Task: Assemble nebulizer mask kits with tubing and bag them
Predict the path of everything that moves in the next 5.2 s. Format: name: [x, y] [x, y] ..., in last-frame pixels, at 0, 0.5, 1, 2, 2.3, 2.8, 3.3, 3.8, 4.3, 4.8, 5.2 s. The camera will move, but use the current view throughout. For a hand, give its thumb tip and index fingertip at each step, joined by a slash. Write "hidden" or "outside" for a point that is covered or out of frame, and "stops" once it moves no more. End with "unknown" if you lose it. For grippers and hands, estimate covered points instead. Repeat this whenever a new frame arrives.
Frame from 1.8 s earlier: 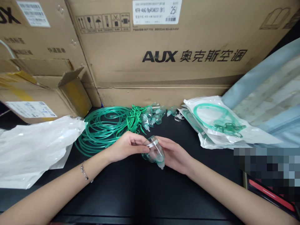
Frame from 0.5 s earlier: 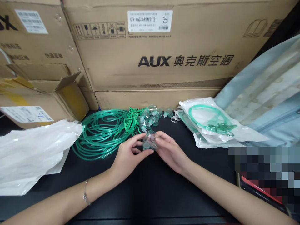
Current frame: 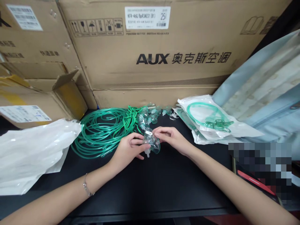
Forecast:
left hand: [150, 144]/[146, 140] [151, 143]/[148, 141] [137, 168]/[145, 148] unknown
right hand: [154, 134]/[153, 137] [154, 133]/[155, 141] [164, 154]/[157, 140] unknown

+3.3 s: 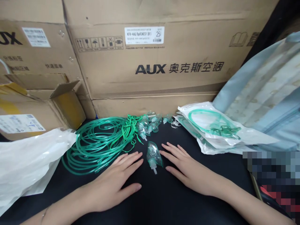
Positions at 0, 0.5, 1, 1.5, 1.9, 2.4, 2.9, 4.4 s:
green elastic strap: hidden hidden hidden hidden [128, 124] [123, 105] [102, 37] [161, 178]
left hand: [138, 185]/[145, 161] [138, 185]/[146, 162] [137, 187]/[145, 162] [135, 135]/[135, 135] [123, 125]/[124, 129] [114, 77]/[115, 79] outside [137, 153]/[133, 159]

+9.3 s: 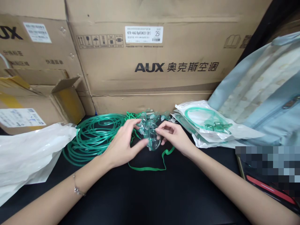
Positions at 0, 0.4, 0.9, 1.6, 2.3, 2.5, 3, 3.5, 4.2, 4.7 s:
clear green nebulizer mask: [151, 134] [156, 131] [151, 132] [148, 136] [148, 135] [152, 133] [151, 134] [150, 136] [148, 137] [150, 138]
green elastic strap: [158, 169] [159, 173] [160, 179] [159, 182] [160, 182] [140, 160] [139, 157] [141, 151] stops
left hand: [146, 141]/[144, 123] [130, 145]/[130, 147] [142, 139]/[141, 139] [133, 136]/[132, 143] [140, 131]/[139, 132] [122, 113]/[120, 113] [138, 127]/[136, 130] [139, 137]/[140, 138] [139, 140]/[139, 141] [138, 140]/[139, 141]
right hand: [154, 130]/[158, 132] [161, 124]/[163, 126] [156, 127]/[153, 123] [151, 135]/[149, 127] [153, 131]/[150, 128] [155, 129]/[154, 126] [154, 130]/[152, 127] [153, 132]/[151, 127] [151, 136]/[147, 126] [152, 133]/[147, 128]

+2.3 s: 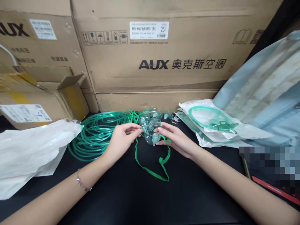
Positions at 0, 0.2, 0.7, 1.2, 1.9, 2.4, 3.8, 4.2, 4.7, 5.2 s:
clear green nebulizer mask: [152, 133] [156, 131] [155, 132] [154, 134] [152, 135] [154, 136] [157, 137] [157, 138] stops
green elastic strap: [163, 179] [144, 157] [142, 154] [145, 148] [146, 148] [147, 149] [147, 153] [145, 154] [144, 157] [143, 156]
left hand: [143, 129]/[142, 130] [126, 110]/[124, 110] [142, 124]/[140, 127] [143, 135]/[144, 136] [143, 137]/[142, 139] [141, 138]/[143, 139] [146, 137]/[146, 140] [139, 130]/[138, 133] [148, 140]/[151, 137] [143, 136]/[141, 142]
right hand: [156, 129]/[153, 126] [158, 127]/[157, 124] [158, 128]/[156, 125] [157, 129]/[154, 125] [155, 134]/[151, 124] [156, 130]/[151, 126] [158, 132]/[152, 126] [160, 134]/[153, 126] stops

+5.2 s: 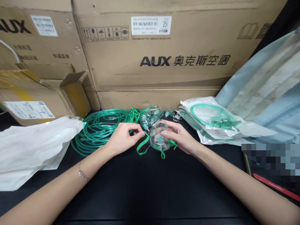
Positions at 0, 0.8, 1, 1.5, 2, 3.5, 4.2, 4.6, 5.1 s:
clear green nebulizer mask: [159, 136] [164, 122] [171, 118] [164, 122] [154, 134] stops
green elastic strap: [144, 152] [140, 162] [136, 150] [146, 168] [162, 210] [162, 163] stops
left hand: [144, 133]/[142, 139] [147, 151]/[144, 148] [141, 161]/[137, 158] [139, 152]/[146, 143] [148, 136]/[148, 135] [140, 154]/[144, 139] [141, 153]/[145, 138] [141, 153]/[145, 138] [141, 152]/[144, 142]
right hand: [159, 132]/[154, 126] [163, 121]/[161, 114] [170, 116]/[167, 110] [163, 122]/[161, 114] [156, 134]/[155, 127] [171, 171]/[162, 136] unknown

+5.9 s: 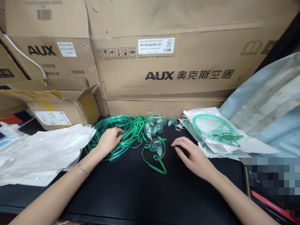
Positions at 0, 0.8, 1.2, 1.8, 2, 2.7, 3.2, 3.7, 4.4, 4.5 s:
coiled green tubing: hidden [121, 125] [118, 116] [128, 112] [122, 114] [126, 86] [133, 90] [135, 109] [132, 113] [134, 113]
left hand: [123, 135]/[124, 133] [122, 120]/[121, 121] [117, 109]/[115, 108] [116, 100]/[115, 100] [114, 107]/[114, 104] [116, 67]/[120, 74] [120, 73]/[123, 81] [124, 100]/[120, 105] [116, 91]/[117, 94] [116, 93]/[118, 97]
right hand: [176, 147]/[171, 147] [154, 132]/[150, 128] [124, 120]/[130, 119] [126, 114]/[128, 114] [131, 106]/[129, 107] [139, 91]/[141, 86] [151, 79]/[151, 85] [156, 99]/[153, 95] [153, 110]/[151, 110] [154, 107]/[152, 107]

